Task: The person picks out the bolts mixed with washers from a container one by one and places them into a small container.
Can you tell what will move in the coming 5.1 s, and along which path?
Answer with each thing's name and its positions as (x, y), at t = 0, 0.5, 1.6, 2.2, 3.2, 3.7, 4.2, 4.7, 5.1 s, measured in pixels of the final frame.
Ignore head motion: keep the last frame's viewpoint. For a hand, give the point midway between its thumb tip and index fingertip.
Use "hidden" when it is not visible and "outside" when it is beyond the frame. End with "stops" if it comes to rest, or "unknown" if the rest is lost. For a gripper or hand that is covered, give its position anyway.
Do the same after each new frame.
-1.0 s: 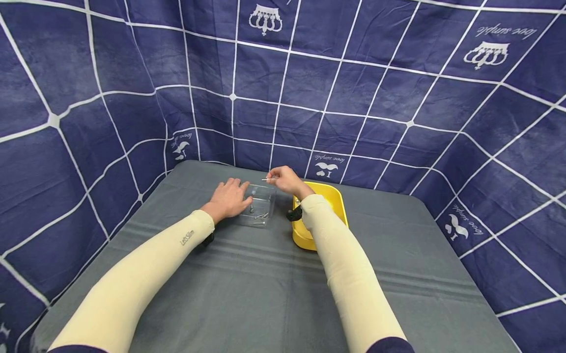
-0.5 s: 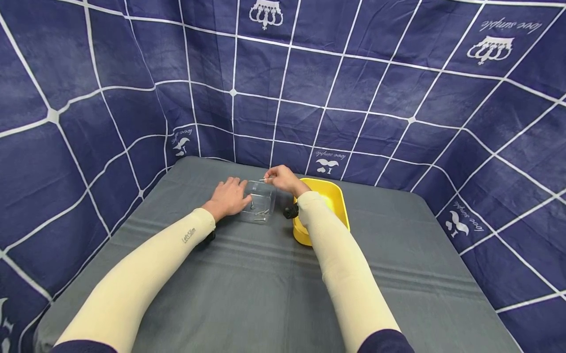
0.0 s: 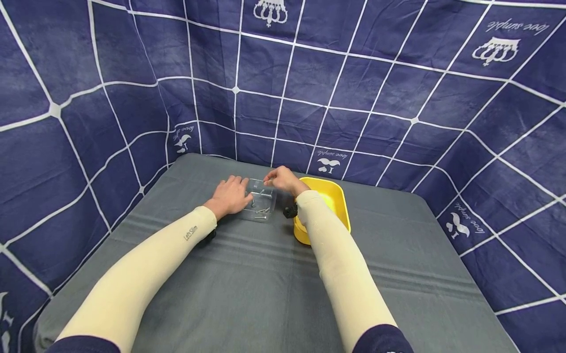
left hand: (245, 187) (245, 187) (258, 185) (279, 185) (298, 189) (301, 193) stops
right hand: (260, 183) (263, 181) (283, 181) (294, 182) (308, 185) (308, 187) (307, 191) (304, 195) (302, 196)

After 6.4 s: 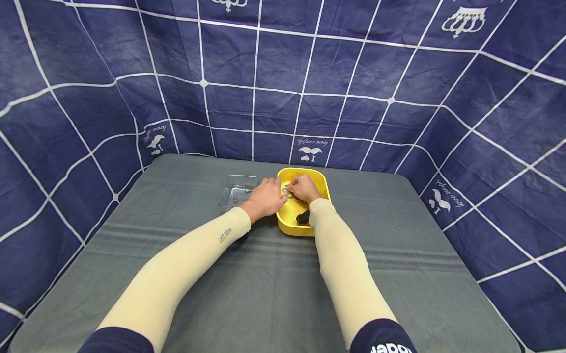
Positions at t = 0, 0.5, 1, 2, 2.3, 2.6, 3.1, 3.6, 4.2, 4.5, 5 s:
small silver bolt: (287, 187) (289, 186) (292, 186) (290, 175) (285, 172) (279, 169) (269, 168) (258, 170) (251, 172) (247, 173) (243, 177)
left hand: (277, 188) (277, 189) (278, 190) (275, 187) (271, 186) (264, 181) (248, 178) (236, 179) (227, 181) (225, 183) (223, 185)
right hand: (285, 190) (287, 190) (292, 190) (289, 177) (284, 172) (279, 170) (268, 170) (258, 171) (251, 173) (247, 174) (242, 177)

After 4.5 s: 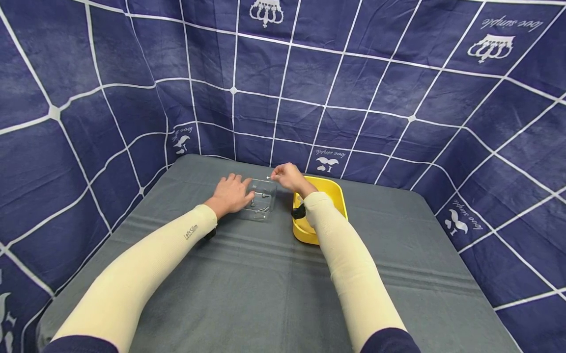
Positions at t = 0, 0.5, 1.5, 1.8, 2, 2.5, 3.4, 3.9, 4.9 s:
left hand: (247, 186) (245, 187) (245, 188) (246, 187) (250, 186) (260, 182) (286, 187) (293, 190) (297, 196)
right hand: (268, 178) (263, 181) (265, 184) (268, 183) (271, 182) (280, 181) (294, 185) (301, 186) (306, 191)

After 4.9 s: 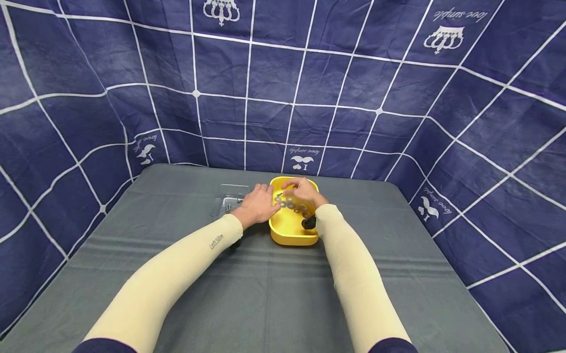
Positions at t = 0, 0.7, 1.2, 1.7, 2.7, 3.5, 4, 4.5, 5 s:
small silver bolt: (279, 195) (279, 195) (279, 195) (280, 195) (282, 194) (282, 189) (281, 183) (278, 180) (269, 178)
left hand: (271, 197) (271, 197) (270, 197) (271, 197) (271, 197) (269, 195) (268, 192) (257, 187) (243, 186)
right hand: (280, 192) (278, 194) (278, 194) (278, 195) (283, 198) (281, 190) (281, 185) (276, 181) (270, 178)

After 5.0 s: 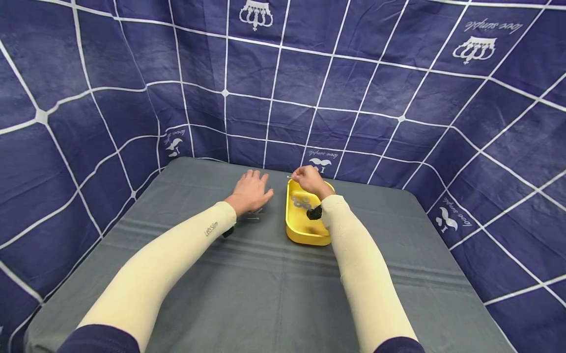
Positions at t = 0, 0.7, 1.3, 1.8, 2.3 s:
small silver bolt: (289, 177) (277, 175) (264, 178) (259, 183) (257, 186)
left hand: (265, 183) (250, 183) (239, 185) stops
right hand: (290, 177) (278, 177) (264, 179) (259, 183) (256, 186)

